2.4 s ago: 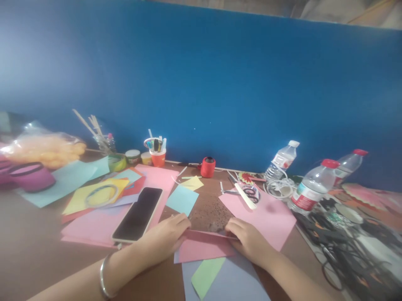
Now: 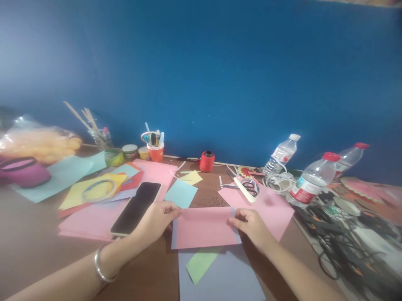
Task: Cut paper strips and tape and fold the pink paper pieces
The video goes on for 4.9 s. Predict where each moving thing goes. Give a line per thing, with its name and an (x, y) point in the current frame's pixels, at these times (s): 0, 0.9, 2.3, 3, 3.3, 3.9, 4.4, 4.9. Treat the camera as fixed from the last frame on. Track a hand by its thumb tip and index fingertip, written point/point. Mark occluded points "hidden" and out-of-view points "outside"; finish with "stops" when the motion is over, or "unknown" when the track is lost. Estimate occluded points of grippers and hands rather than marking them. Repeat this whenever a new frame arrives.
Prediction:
pink paper piece with lavender ends: (205, 227) (206, 220) (201, 240) (203, 244) (202, 243) (202, 240) stops
left hand: (181, 210)/(178, 218) (182, 211)/(181, 216) (186, 223)/(190, 228) (186, 252)/(190, 246) (188, 246)/(192, 247) (188, 245)/(195, 247) (189, 245)/(193, 249) (188, 246)/(191, 252)
right hand: (228, 218)/(231, 224) (233, 219)/(230, 220) (217, 242)/(215, 226) (220, 248)/(215, 247) (219, 252)/(211, 246) (220, 249)/(211, 245) (220, 252)/(211, 249) (224, 249)/(212, 247)

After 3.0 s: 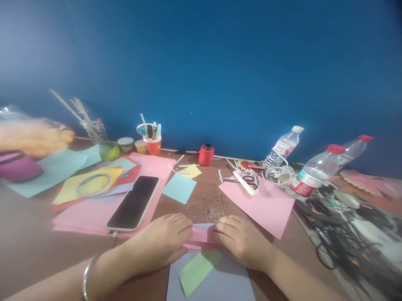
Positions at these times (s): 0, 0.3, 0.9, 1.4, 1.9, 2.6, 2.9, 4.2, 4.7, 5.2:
left hand: (184, 246)/(188, 240) (186, 240)/(190, 241) (186, 239)/(193, 240) (187, 239)/(191, 242) (186, 240)/(189, 246) (186, 238)/(187, 247) (185, 239)/(187, 247) (176, 234)/(190, 233) unknown
right hand: (218, 242)/(214, 241) (218, 245)/(210, 240) (218, 242)/(210, 238) (218, 245)/(210, 242) (223, 242)/(211, 240) (226, 239)/(215, 236) (226, 241)/(215, 237) (211, 230)/(213, 236) (212, 232)/(206, 230) (214, 232)/(204, 228)

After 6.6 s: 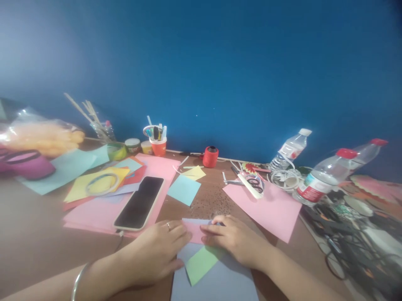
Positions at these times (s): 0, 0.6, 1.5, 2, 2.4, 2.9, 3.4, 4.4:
pink paper piece with lavender ends: (200, 233) (202, 233) (208, 234) (209, 221) (210, 210) (205, 209) stops
smartphone in a light case: (139, 203) (139, 203) (139, 203) (139, 203) (139, 203) (141, 203) (141, 203) (139, 193)
left hand: (180, 260)/(192, 239) (175, 261)/(189, 229) unknown
right hand: (215, 242)/(202, 239) (217, 241)/(204, 240) (234, 236)/(235, 243) (234, 222)/(227, 218) (232, 209)/(225, 206) (223, 209)/(219, 206) stops

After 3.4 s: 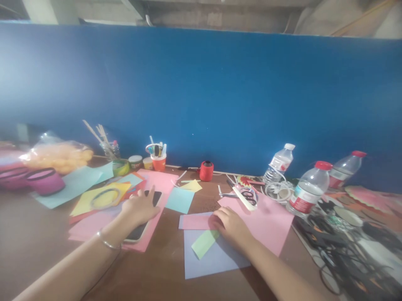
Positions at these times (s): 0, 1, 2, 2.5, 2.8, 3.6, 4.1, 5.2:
smartphone in a light case: (141, 216) (140, 206) (134, 201) stops
left hand: (156, 206)/(152, 185) (144, 208)/(145, 183) (184, 210)/(187, 208) (185, 205)/(186, 207) (187, 212)/(187, 214) (181, 220)/(187, 224) (188, 221)/(192, 224) (181, 226)/(186, 231)
right hand: (218, 222)/(214, 219) (219, 222)/(214, 219) (219, 219)/(217, 218) (219, 220)/(216, 218) (218, 220)/(215, 217) (222, 222)/(219, 227) (217, 224)/(212, 226) (223, 228)/(221, 235)

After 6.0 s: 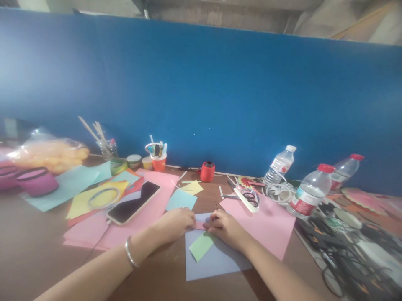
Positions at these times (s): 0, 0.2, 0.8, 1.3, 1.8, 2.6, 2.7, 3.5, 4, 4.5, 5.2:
right hand: (208, 229)/(205, 231) (207, 228)/(206, 233) (207, 228)/(201, 226) (206, 227)/(203, 229) (206, 226)/(205, 230) (218, 226)/(215, 226) (219, 226)/(216, 226) (222, 226)/(228, 234) (214, 226)/(218, 228) (209, 224)/(210, 228) (211, 229)/(209, 234)

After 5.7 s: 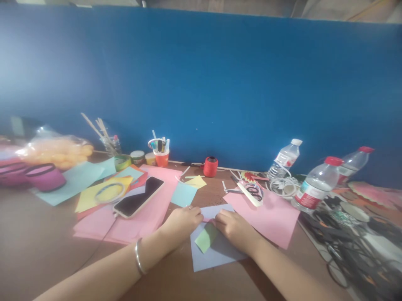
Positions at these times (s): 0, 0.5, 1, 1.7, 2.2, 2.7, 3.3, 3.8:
pink paper piece with lavender ends: (207, 220) (208, 220) (210, 219) (212, 221) (212, 221) (210, 220) (208, 221) (199, 219)
left hand: (193, 221)/(196, 224) (191, 228)/(197, 229) (198, 237)/(208, 221) stops
right hand: (216, 223)/(219, 230) (214, 224)/(214, 228) (211, 214)/(213, 221) (231, 219)/(232, 221) (225, 222)/(224, 223) (230, 225)/(226, 225) (220, 220)/(223, 227) (198, 217)/(202, 223)

